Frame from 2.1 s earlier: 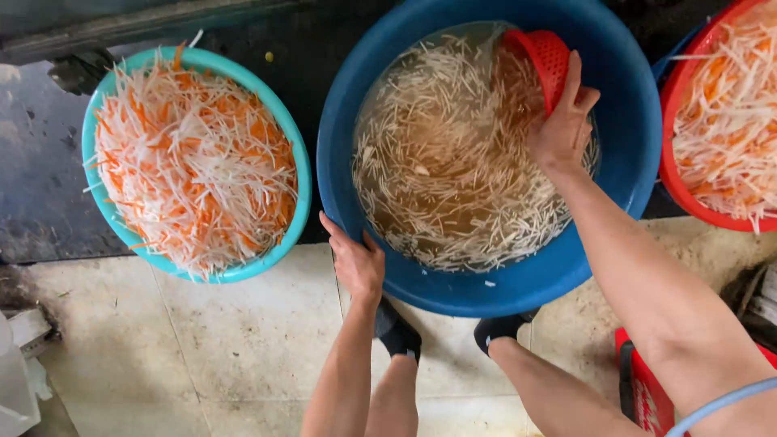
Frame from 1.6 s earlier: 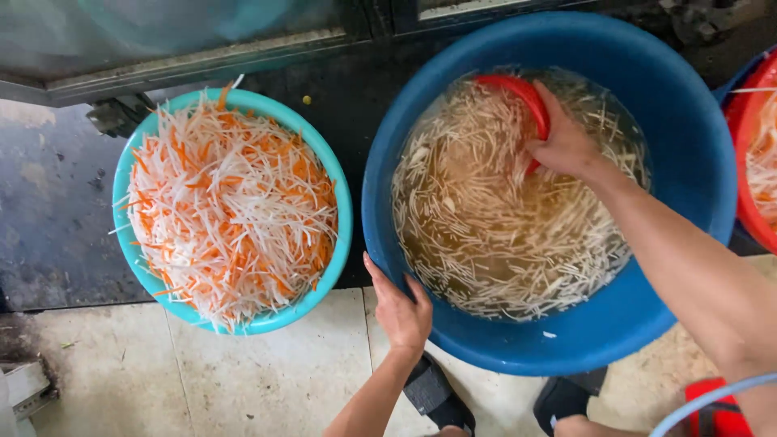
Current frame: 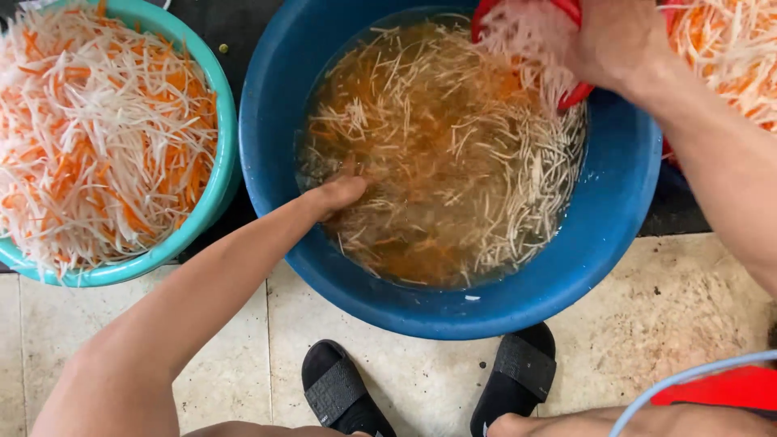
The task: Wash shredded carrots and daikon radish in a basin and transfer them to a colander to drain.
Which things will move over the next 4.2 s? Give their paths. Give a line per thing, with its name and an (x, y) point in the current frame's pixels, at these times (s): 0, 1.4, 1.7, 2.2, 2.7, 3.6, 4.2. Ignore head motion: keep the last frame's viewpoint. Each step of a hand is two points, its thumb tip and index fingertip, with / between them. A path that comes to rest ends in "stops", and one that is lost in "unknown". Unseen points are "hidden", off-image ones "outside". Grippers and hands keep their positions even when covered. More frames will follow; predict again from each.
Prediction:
small red plastic strainer: (534, 46) (422, 97) (490, 24) outside (480, 85) (529, 38) (729, 5)
scoop of shredded carrot and daikon: (529, 46) (416, 96) outside outside (488, 75) (571, 39) outside
left hand: (365, 179)/(367, 167) (323, 28)/(310, 67) (350, 121)/(330, 124) (363, 176)/(352, 144) (367, 170)/(345, 168) (341, 127)/(331, 123) (361, 151)/(348, 108)
right hand: (554, 35)/outside (468, 113)/(457, 101) (568, 52)/(553, 28) outside (525, 107)/(512, 103) (576, 74)/(561, 49) outside

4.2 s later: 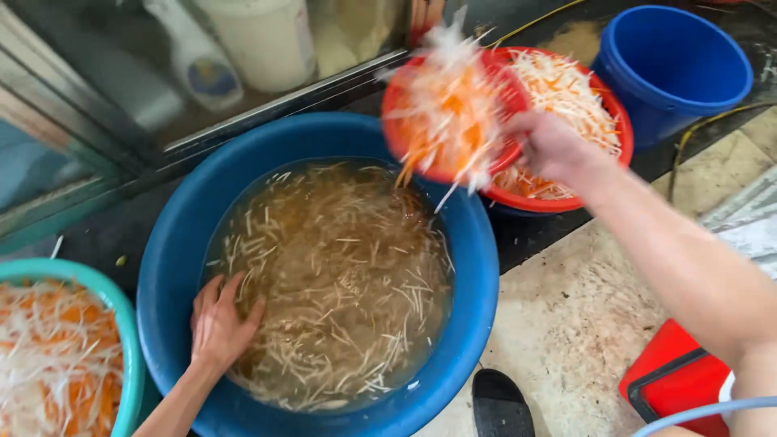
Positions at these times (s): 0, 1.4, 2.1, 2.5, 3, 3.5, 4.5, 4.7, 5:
small red plastic strainer: (455, 115) (592, 42) (606, 37) (602, 37) (553, 31) (562, 45) (306, 179) (302, 192) (333, 189)
scoop of shredded carrot and daikon: (447, 112) (597, 62) (604, 67) (604, 67) (604, 67) (604, 67) hidden hidden hidden
left hand: (263, 303)/(238, 272) (264, 314)/(250, 293) (261, 315)/(247, 296) (260, 317)/(246, 300) (262, 316)/(247, 296) (262, 318)/(251, 302) (255, 276)/(232, 252) (261, 278)/(243, 265) (285, 297)/(278, 295)
right hand: (508, 128)/(503, 124) (621, 81)/(619, 14) (646, 72)/(639, 8) (657, 68)/outside (596, 64)/outside (623, 69)/outside (346, 170)/(292, 168) (329, 176)/(278, 185) (364, 180)/(309, 173)

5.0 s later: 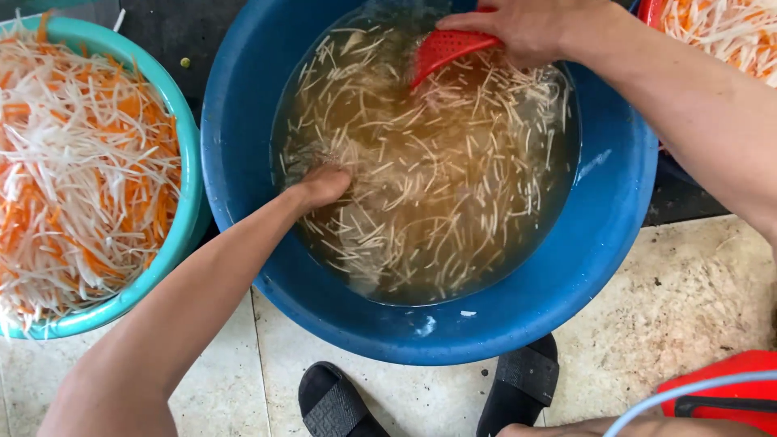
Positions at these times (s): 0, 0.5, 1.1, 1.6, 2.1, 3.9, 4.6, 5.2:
small red plastic strainer: (459, 55) (496, 157) (386, 211) (480, 93) (498, 73) hidden (467, 229) (343, 128)
scoop of shredded carrot and daikon: hidden hidden (376, 216) (463, 92) (477, 69) hidden (459, 235) (335, 126)
left hand: (350, 168)/(341, 162) (390, 214)/(404, 226) (374, 165)/(374, 169) (315, 135)/(295, 110) (310, 144)/(284, 123) (355, 208)/(362, 194) (414, 237)/(417, 245) (268, 136)/(261, 103)
right hand: (503, 56)/(437, 19) (533, 154)/(476, 105) (427, 213)/(413, 202) (512, 113)/(508, 97) (489, 87)/(537, 41) unknown

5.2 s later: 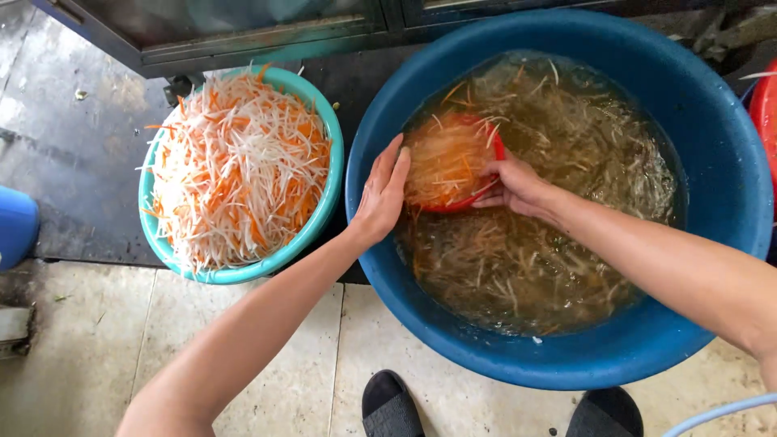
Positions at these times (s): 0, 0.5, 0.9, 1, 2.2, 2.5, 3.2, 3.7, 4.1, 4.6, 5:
small red plastic strainer: (452, 164) (504, 126) (598, 57) (644, 23) (563, 147) (546, 140) (510, 125) (481, 114) (176, 89) (146, 144) (156, 92)
scoop of shredded carrot and daikon: (446, 161) (494, 121) (581, 49) (621, 16) (553, 144) (538, 137) (506, 122) (481, 110) (218, 71) (208, 150) (208, 150)
left hand: (405, 155)/(401, 134) (416, 163)/(408, 163) (443, 196)/(425, 185) (438, 202)/(425, 191) (432, 217)/(433, 201) (443, 209)/(435, 191) (423, 178)/(412, 195) (296, 134)/(299, 121) (110, 176)/(108, 160) (115, 199)/(137, 176) (133, 174)/(143, 165)
right hand: (481, 171)/(483, 146) (552, 147)/(544, 116) unknown

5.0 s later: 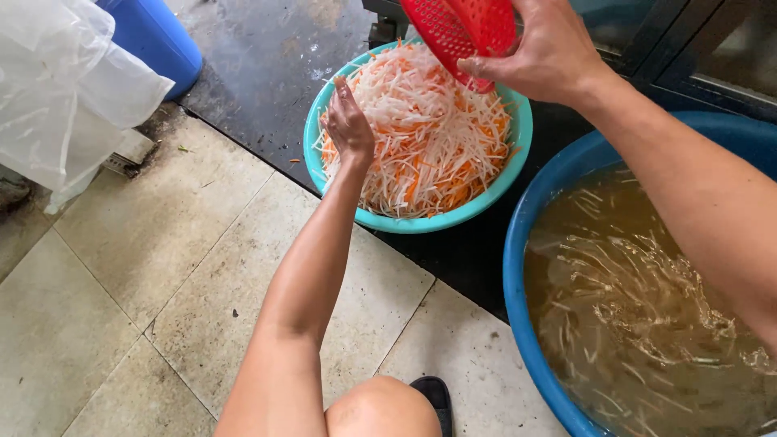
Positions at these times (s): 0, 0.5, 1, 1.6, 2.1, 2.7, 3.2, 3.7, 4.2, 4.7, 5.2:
small red plastic strainer: (461, 30) outside outside (746, 240) (642, 219) outside outside (649, 342) (622, 257) outside (769, 259)
scoop of shredded carrot and daikon: hidden hidden hidden hidden (638, 214) outside outside (635, 336) (610, 255) outside (759, 250)
left hand: (339, 85)/(340, 81) (407, 48)/(401, 27) (589, 263)/(582, 218) (587, 219)/(571, 195) (607, 207)/(594, 197) (584, 244)/(561, 222) (578, 316)/(565, 309) (602, 323)/(579, 321) (621, 212)/(623, 185) (572, 275)/(587, 241) (597, 244)/(583, 241)
right hand: (469, 69)/(483, 3) outside outside outside (696, 237)/(696, 219) outside outside (696, 359)/(692, 313) (674, 291)/(663, 269) outside outside

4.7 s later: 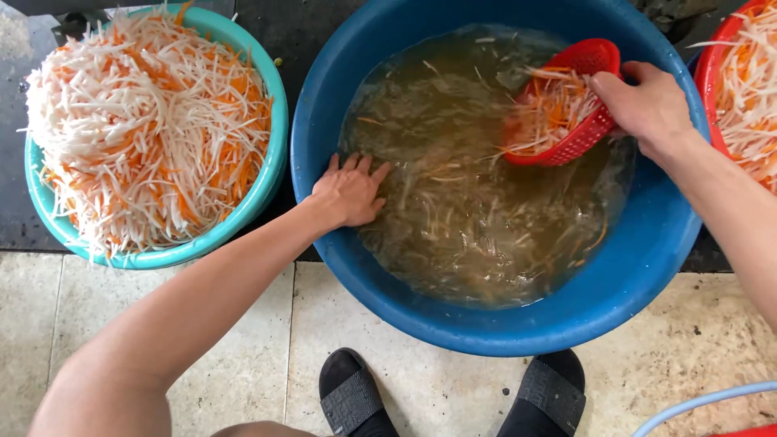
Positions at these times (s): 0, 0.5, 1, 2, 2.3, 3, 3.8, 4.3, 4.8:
small red plastic strainer: (563, 104) (525, 93) (427, 105) (554, 84) (555, 115) (503, 228) (479, 94) (582, 114) (516, 91)
scoop of shredded carrot and daikon: (554, 109) (515, 90) (421, 108) (552, 79) (550, 129) (498, 233) (470, 98) (576, 111) (510, 90)
left hand: (385, 199)/(384, 160) (369, 167)/(360, 169) (361, 155)/(349, 169) (382, 184)/(374, 149) (414, 220)/(403, 190) (449, 255)/(443, 244) (358, 121)/(367, 153) (366, 142)/(346, 167) (356, 131)/(356, 156)
right hand: (592, 79)/(606, 73) (550, 79)/(565, 71) (460, 100)/(464, 65) (598, 63)/(585, 62) (580, 102)/(556, 66) (539, 218)/(520, 187) (518, 116)/(512, 97) (586, 110)/(633, 92) (541, 92)/(561, 71)

